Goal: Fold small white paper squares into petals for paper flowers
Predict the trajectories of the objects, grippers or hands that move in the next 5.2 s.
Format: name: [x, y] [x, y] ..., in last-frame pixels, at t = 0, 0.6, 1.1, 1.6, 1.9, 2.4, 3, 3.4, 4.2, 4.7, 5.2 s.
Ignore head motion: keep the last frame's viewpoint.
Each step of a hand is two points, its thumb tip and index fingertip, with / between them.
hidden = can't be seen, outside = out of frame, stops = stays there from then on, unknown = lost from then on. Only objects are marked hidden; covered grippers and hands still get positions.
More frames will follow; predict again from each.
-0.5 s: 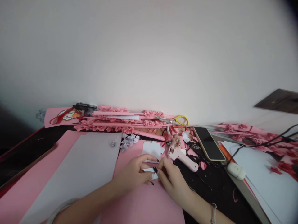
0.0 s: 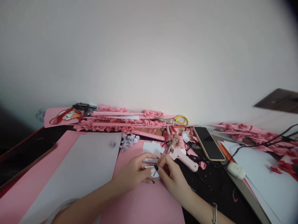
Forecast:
small folded white paper square: [153, 170] [153, 170] [153, 170] [154, 171] [154, 171] [153, 171] [152, 171] [152, 169] [153, 167] [153, 162] [153, 166]
left hand: [157, 171]/[157, 160] [157, 173]/[157, 159] [156, 173]/[157, 159] [157, 175]/[158, 160] [157, 175]/[157, 160] [157, 176]/[157, 161] [155, 174]/[157, 161] [157, 178]/[157, 161] [157, 173]/[158, 159] [155, 169]/[155, 155] [154, 178]/[155, 161]
right hand: [159, 167]/[162, 171] [159, 166]/[162, 170] [158, 164]/[162, 172] [158, 165]/[163, 176] [158, 165]/[164, 176] [158, 167]/[163, 178] [157, 170]/[159, 181] [157, 170]/[160, 181] [155, 169]/[155, 182] [158, 166]/[159, 178] [156, 168]/[157, 165]

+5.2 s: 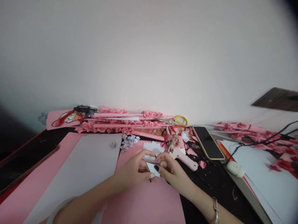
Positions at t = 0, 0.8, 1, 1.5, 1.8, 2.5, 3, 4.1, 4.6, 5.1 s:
small folded white paper square: [153, 166] [154, 158] [155, 164] [153, 166] [152, 166] [151, 165] [154, 174] [155, 173] [154, 176] [153, 175]
left hand: [154, 176]/[155, 160] [155, 163]/[156, 169] [156, 166]/[157, 171] [155, 165]/[157, 170] [154, 164]/[157, 168] [156, 169]/[156, 169] [157, 181]/[156, 179] [160, 182]/[153, 179] [158, 183]/[151, 181] [158, 183]/[155, 181]
right hand: [155, 167]/[157, 164] [159, 163]/[159, 163] [161, 163]/[154, 162] [161, 168]/[152, 165] [162, 173]/[151, 166] [163, 173]/[152, 164] [156, 172]/[160, 181] [157, 171]/[155, 183] [156, 173]/[161, 185] [156, 173]/[164, 185]

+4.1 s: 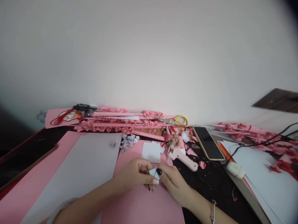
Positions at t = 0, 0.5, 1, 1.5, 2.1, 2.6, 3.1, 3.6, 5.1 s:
small folded white paper square: [155, 174] [154, 176] [153, 176] [155, 170] [155, 171] [156, 171] [155, 163] [155, 168] [156, 164]
left hand: [160, 183]/[153, 180] [158, 184]/[151, 182] [158, 183]/[156, 182] [157, 167]/[158, 181] [158, 171]/[157, 185] [157, 167]/[156, 171] [153, 162]/[153, 159] [154, 168]/[157, 161] [152, 168]/[152, 172]
right hand: [158, 172]/[155, 184] [156, 174]/[161, 185] [156, 174]/[164, 186] [160, 166]/[160, 175] [158, 168]/[160, 173] [159, 168]/[161, 175] [157, 171]/[158, 170] [160, 164]/[160, 169] [162, 167]/[155, 160]

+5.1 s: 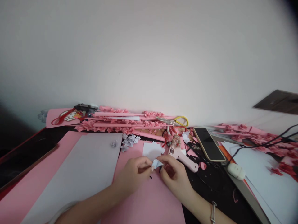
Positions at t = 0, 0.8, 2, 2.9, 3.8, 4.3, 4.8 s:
small folded white paper square: [156, 164] [156, 167] [153, 165] [156, 171] [156, 168] stops
left hand: [152, 169]/[153, 173] [158, 166]/[160, 167] [155, 163]/[157, 163] [158, 171]/[158, 172] [154, 168]/[156, 164] [152, 167]/[157, 159] [151, 167]/[158, 159]
right hand: [162, 168]/[156, 160] [162, 167]/[156, 166] [163, 176]/[154, 163] [161, 166]/[161, 174] [160, 167]/[160, 177] [160, 171]/[163, 180] [160, 172]/[163, 180]

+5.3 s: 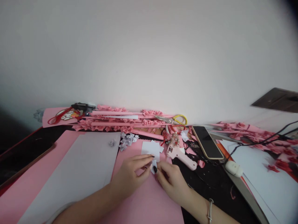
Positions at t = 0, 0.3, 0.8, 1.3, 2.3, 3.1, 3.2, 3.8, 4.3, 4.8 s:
left hand: [149, 166]/[156, 158] [146, 167]/[154, 159] [147, 165]/[151, 161] [148, 163]/[151, 163] [154, 162]/[153, 179] [155, 167]/[152, 179] [155, 167]/[152, 179] [156, 172]/[155, 179] stops

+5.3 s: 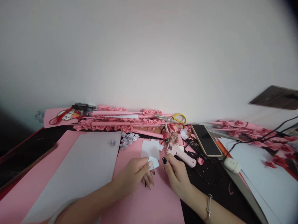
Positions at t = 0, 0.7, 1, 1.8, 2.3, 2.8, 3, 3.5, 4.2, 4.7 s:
left hand: [154, 162]/[151, 175] [150, 178]/[150, 182] [148, 182]/[150, 184] [150, 163]/[150, 173] [149, 163]/[148, 173] [155, 161]/[158, 165] [155, 160]/[159, 164] [153, 157]/[156, 161] [153, 158]/[157, 161] [155, 160]/[157, 162]
right hand: [164, 161]/[166, 171] [156, 171]/[156, 177] [157, 170]/[157, 178] [159, 164]/[156, 161] [159, 167]/[154, 159] [162, 160]/[155, 158] [161, 161]/[157, 161] [159, 170]/[152, 158] [160, 174]/[152, 158] [163, 160]/[158, 159]

